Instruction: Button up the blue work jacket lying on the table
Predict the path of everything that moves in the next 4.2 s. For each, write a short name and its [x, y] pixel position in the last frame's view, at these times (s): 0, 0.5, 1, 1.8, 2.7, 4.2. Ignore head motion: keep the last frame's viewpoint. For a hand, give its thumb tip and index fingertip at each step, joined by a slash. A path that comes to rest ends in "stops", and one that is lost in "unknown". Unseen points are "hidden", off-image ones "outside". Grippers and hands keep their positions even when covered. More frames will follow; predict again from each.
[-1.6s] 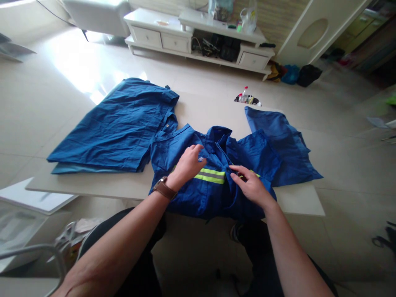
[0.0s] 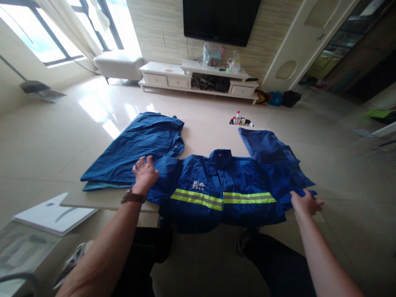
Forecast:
blue work jacket with reflective stripes: [222, 190] [219, 191] [213, 175] [209, 169] [210, 166] [208, 162]
left hand: [157, 169]/[152, 158] [186, 169]/[182, 167] [169, 141]/[163, 141] [206, 216]/[199, 187] [224, 231]/[226, 236] [224, 205]/[224, 219]
right hand: [289, 189]/[299, 187] [252, 173]/[251, 164] [267, 154]/[270, 151] [234, 221]/[228, 198] [232, 191]/[233, 190] [225, 205]/[221, 205]

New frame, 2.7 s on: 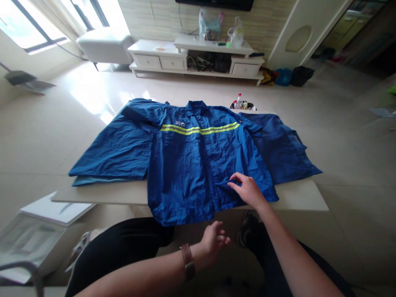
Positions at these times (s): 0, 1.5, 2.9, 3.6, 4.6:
left hand: [219, 223]/[222, 228] [219, 199]/[218, 213] [216, 198]/[216, 207] [215, 196]/[217, 205] [213, 195]/[213, 204]
right hand: [228, 183]/[229, 182] [220, 198]/[215, 198] [218, 198]/[217, 199] [219, 193]/[220, 195] [220, 192]/[220, 192]

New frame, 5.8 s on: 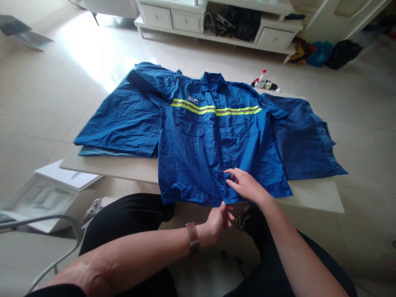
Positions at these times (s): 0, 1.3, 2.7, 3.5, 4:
left hand: [226, 200]/[234, 215] [219, 175]/[221, 170] [218, 174]/[220, 174] [220, 170]/[224, 171] [220, 171]/[225, 171]
right hand: [228, 180]/[223, 174] [233, 171]/[230, 167] [228, 178]/[229, 173] [230, 174]/[230, 170] [228, 174]/[227, 171]

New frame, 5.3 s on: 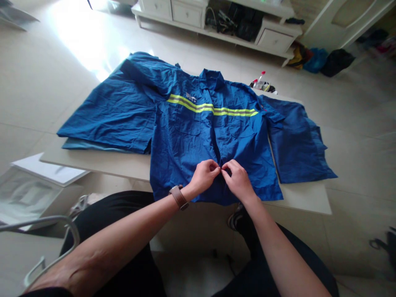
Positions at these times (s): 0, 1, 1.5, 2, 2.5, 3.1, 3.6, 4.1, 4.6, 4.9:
blue work jacket with reflective stripes: [213, 134] [213, 134] [213, 134] [210, 137] [208, 135] [205, 133] [201, 134] [207, 140] [208, 144] [208, 148]
folded denim-blue garment: [297, 141] [297, 141] [297, 141] [297, 141] [299, 142] [295, 131] stops
left hand: [220, 168]/[220, 170] [220, 165]/[219, 168] [220, 171]/[220, 166] [217, 171]/[217, 165] [213, 171]/[214, 165] [212, 169]/[213, 164] [208, 169]/[208, 164] [209, 173]/[207, 168] [211, 186]/[215, 182] [209, 194]/[213, 191]
right hand: [223, 170]/[222, 172] [224, 165]/[225, 169] [223, 164]/[226, 168] [274, 168]/[282, 165] [272, 159]/[279, 151] [265, 140]/[269, 137] unknown

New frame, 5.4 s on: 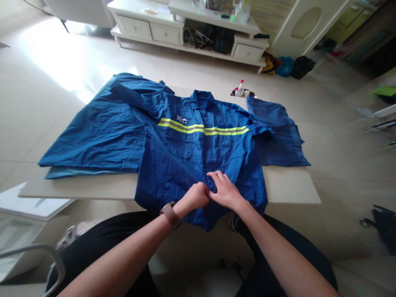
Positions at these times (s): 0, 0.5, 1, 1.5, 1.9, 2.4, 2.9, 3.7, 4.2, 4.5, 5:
left hand: [203, 202]/[208, 201] [204, 201]/[208, 197] [204, 202]/[208, 197] [208, 205]/[210, 202] [209, 204]/[212, 201] [206, 181]/[206, 174] [207, 181]/[207, 170] [207, 178]/[211, 177] [209, 178]/[212, 178] [209, 175]/[214, 175] [214, 175]/[216, 177]
right hand: [210, 191]/[207, 176] [219, 190]/[210, 182] [220, 183]/[215, 181] [211, 180]/[215, 177] [216, 179]/[215, 181] [219, 179]/[218, 181] [218, 187]/[219, 191] [217, 180]/[215, 183] [219, 177]/[218, 178] stops

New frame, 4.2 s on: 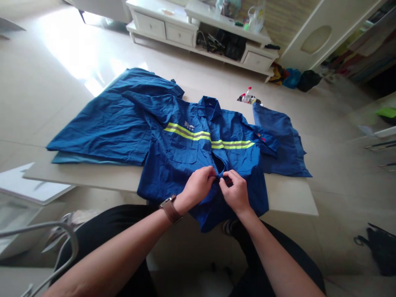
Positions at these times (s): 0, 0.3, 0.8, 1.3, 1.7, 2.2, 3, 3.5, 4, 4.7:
left hand: [212, 179]/[215, 179] [212, 176]/[216, 176] [217, 176]/[218, 178] [216, 174]/[216, 175] [217, 177]/[218, 175] [213, 180]/[217, 174] [213, 195]/[212, 193] [211, 202]/[211, 200] [207, 207]/[209, 206] [206, 178]/[207, 173]
right hand: [222, 179]/[220, 180] [221, 179]/[220, 180] [220, 177]/[218, 179] [220, 176]/[218, 178] [220, 174]/[221, 175] [220, 174]/[222, 174] [221, 179]/[217, 173] [233, 171]/[225, 169] [227, 177]/[218, 173] [228, 178]/[220, 176]

